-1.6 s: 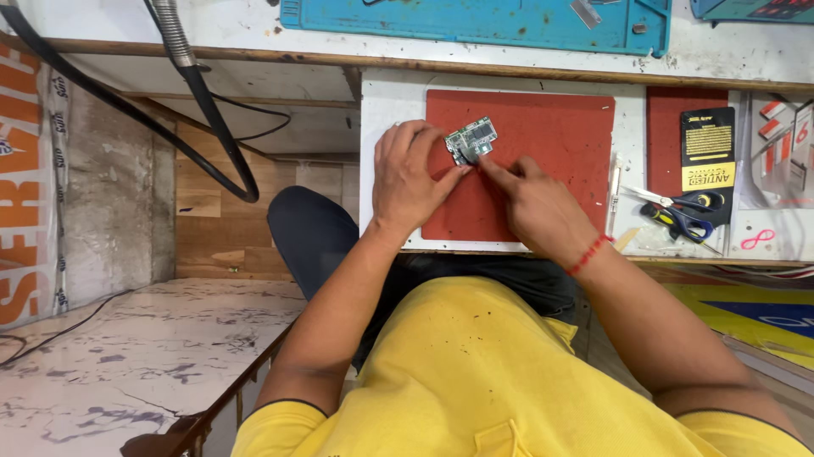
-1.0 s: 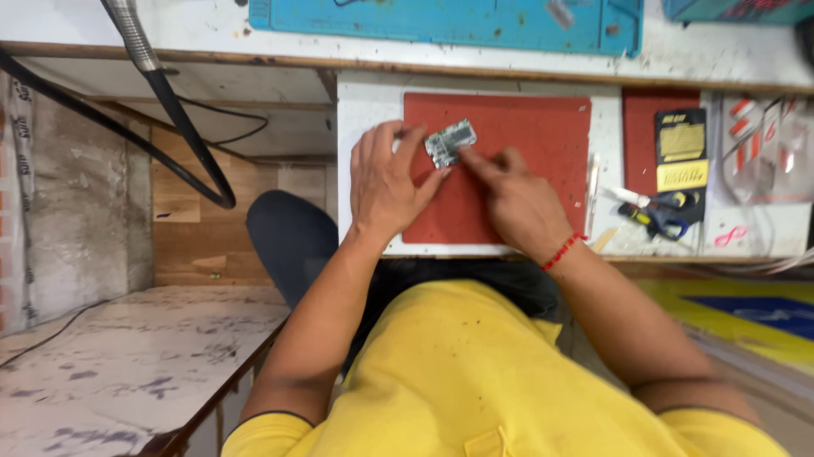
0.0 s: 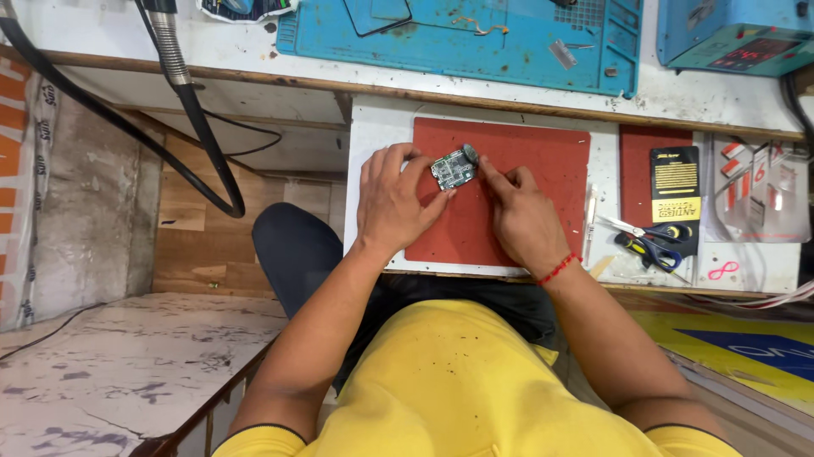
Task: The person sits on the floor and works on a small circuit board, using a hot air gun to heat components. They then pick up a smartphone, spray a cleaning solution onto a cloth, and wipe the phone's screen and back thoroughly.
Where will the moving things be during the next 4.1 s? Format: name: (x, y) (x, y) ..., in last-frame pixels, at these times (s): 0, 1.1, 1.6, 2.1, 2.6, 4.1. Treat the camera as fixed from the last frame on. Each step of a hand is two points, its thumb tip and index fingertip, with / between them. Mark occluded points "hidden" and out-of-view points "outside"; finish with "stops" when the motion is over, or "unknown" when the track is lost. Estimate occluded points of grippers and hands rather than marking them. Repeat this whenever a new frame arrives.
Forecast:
small green circuit board: (453, 169) (455, 172) (456, 170) (459, 167) (457, 170) (476, 139)
purple toothbrush: (474, 157) (471, 154) (464, 160) (452, 181) (466, 173) (493, 136)
left hand: (448, 194)/(429, 161) (449, 197)/(431, 168) (449, 196)/(431, 166) (446, 197)/(431, 165) (449, 199)/(431, 168) (562, 390)/(597, 294)
right hand: (497, 194)/(480, 159) (500, 190)/(478, 156) (500, 203)/(471, 162) (488, 221)/(456, 186) (499, 210)/(472, 175) (509, 187)/(498, 141)

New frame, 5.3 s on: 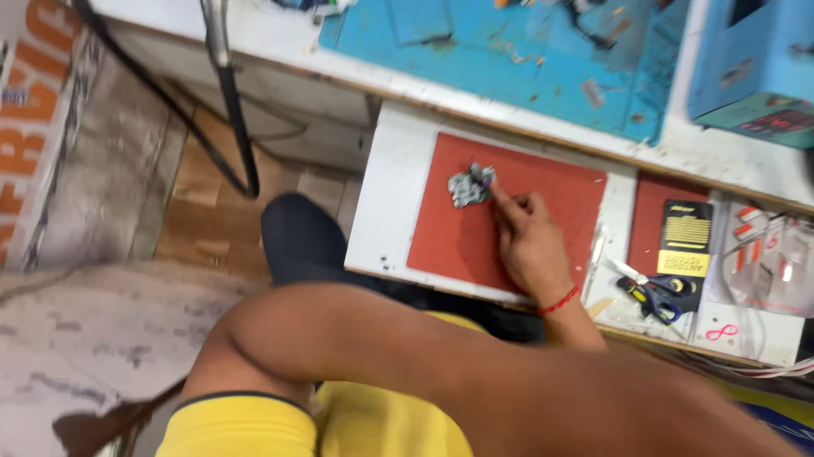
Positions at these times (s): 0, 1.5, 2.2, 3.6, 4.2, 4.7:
small green circuit board: (471, 187) (480, 197) stops
purple toothbrush: (485, 182) (478, 204) (484, 200) (489, 207) (482, 212) (480, 204)
left hand: outside/(624, 406) (468, 224)/(452, 194) stops
right hand: (498, 213)/(492, 185) (508, 242)/(486, 207) (515, 241)/(489, 203) (513, 243)/(495, 207) (514, 249)/(489, 212) (512, 244)/(488, 203)

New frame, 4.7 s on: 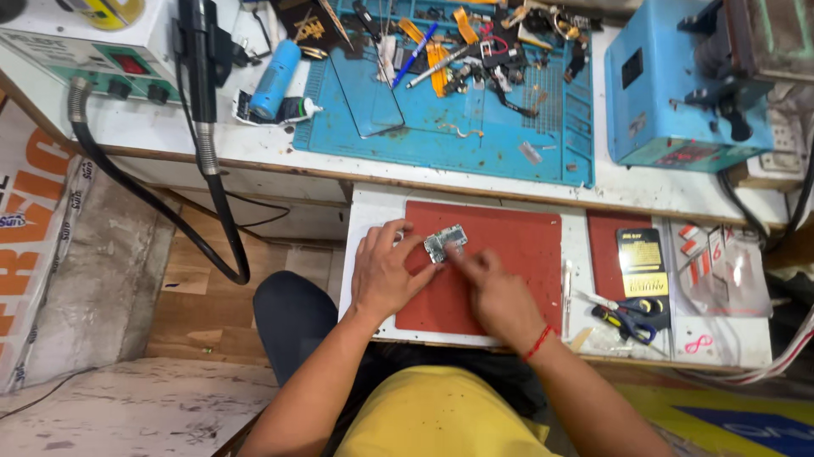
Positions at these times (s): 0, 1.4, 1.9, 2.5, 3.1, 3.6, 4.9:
purple toothbrush: (444, 249) (460, 235) (453, 241) (441, 257) (465, 233) (450, 248) (469, 239)
left hand: (433, 270)/(420, 241) (434, 268)/(418, 242) (434, 267)/(421, 239) (433, 270)/(409, 218) (434, 269)/(420, 241) stops
right hand: (478, 283)/(451, 247) (489, 272)/(469, 235) (482, 272)/(456, 242) (476, 287)/(446, 255) (489, 266)/(472, 236) (482, 282)/(453, 250) (496, 273)/(476, 241)

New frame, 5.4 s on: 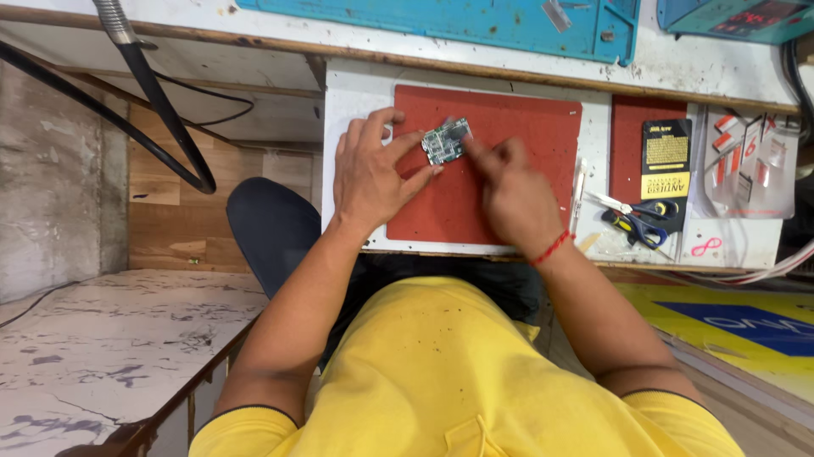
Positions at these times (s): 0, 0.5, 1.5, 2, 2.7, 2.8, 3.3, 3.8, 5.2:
small green circuit board: (446, 142) (447, 138) (442, 147) (445, 146) (429, 135) (431, 139) (441, 138) (452, 140) (444, 137)
purple toothbrush: (460, 136) (442, 149) (455, 147) (446, 161) (434, 152) (452, 136) (468, 121) (473, 125) (452, 145)
left hand: (436, 174)/(422, 140) (433, 171)/(421, 135) (432, 174)/(419, 132) (432, 170)/(411, 117) (431, 165)/(410, 132) (431, 171)/(413, 138) (432, 169)/(419, 133) (438, 170)/(419, 135) (428, 172)/(412, 143)
right hand: (491, 180)/(466, 141) (484, 186)/(451, 154) (490, 175)/(462, 143) (491, 197)/(460, 159) (476, 199)/(442, 158) (486, 173)/(462, 135) (490, 160)/(474, 123) (492, 166)/(473, 125) (489, 177)/(454, 144)

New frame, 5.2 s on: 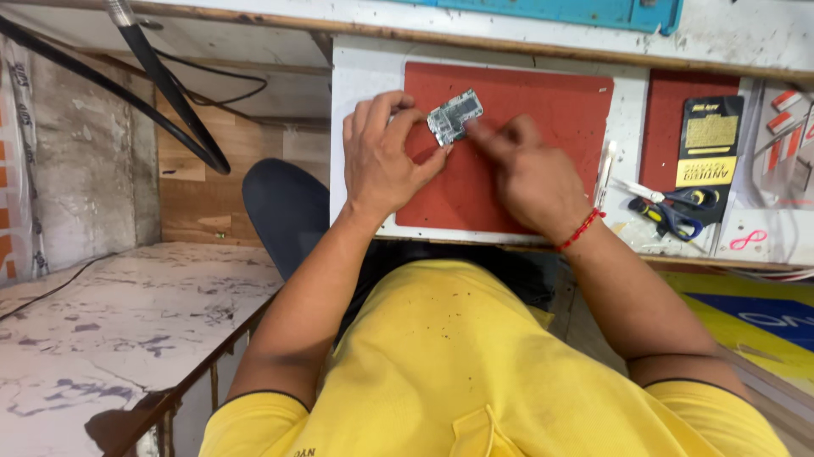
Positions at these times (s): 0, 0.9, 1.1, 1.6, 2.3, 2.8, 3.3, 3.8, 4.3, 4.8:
purple toothbrush: (463, 124) (593, 127) stops
black hot air gun with hose: (121, 11) (121, 11) outside (320, 104) (356, 156) (340, 142) (340, 142) (345, 145) (345, 142) (342, 130)
left hand: (441, 154)/(424, 123) outside outside (243, 102)/(243, 98) (357, 128)/(373, 130) (333, 122)/(344, 125) (336, 120)/(349, 128) (347, 118)/(360, 128) (345, 117)/(356, 127) (336, 111)/(347, 121)
right hand: (506, 159)/(469, 123) (515, 151)/(523, 129) (514, 157)/(518, 140) (474, 153)/(511, 94) (460, 148)/(486, 98) (473, 127)/(467, 84) (475, 126)/(463, 93) (476, 125)/(470, 91) stops

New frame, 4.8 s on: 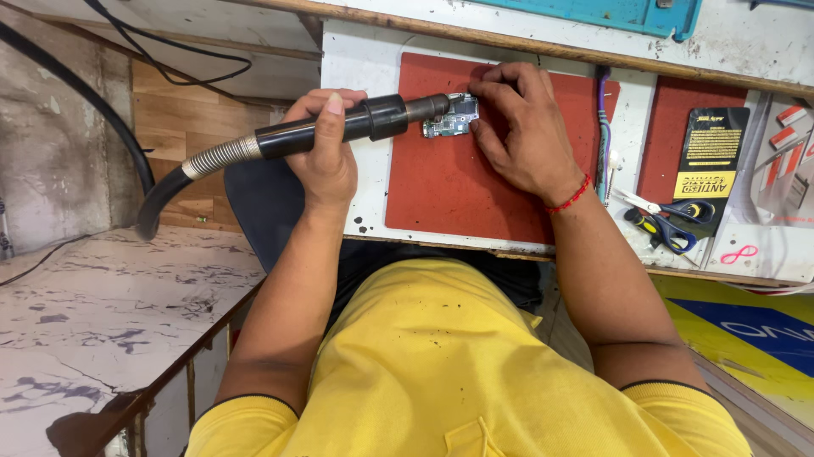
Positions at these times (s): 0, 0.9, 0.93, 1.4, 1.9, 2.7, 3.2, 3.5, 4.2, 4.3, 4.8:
left hand: (333, 101)/(344, 112) (339, 104)/(349, 110) (341, 104)/(351, 110) (348, 104)/(356, 115) (339, 104)/(351, 114) (349, 111)/(355, 119) (348, 115)/(357, 122) (337, 108)/(345, 114) (345, 109)/(354, 114) (349, 112)/(359, 122) (335, 108)/(342, 113)

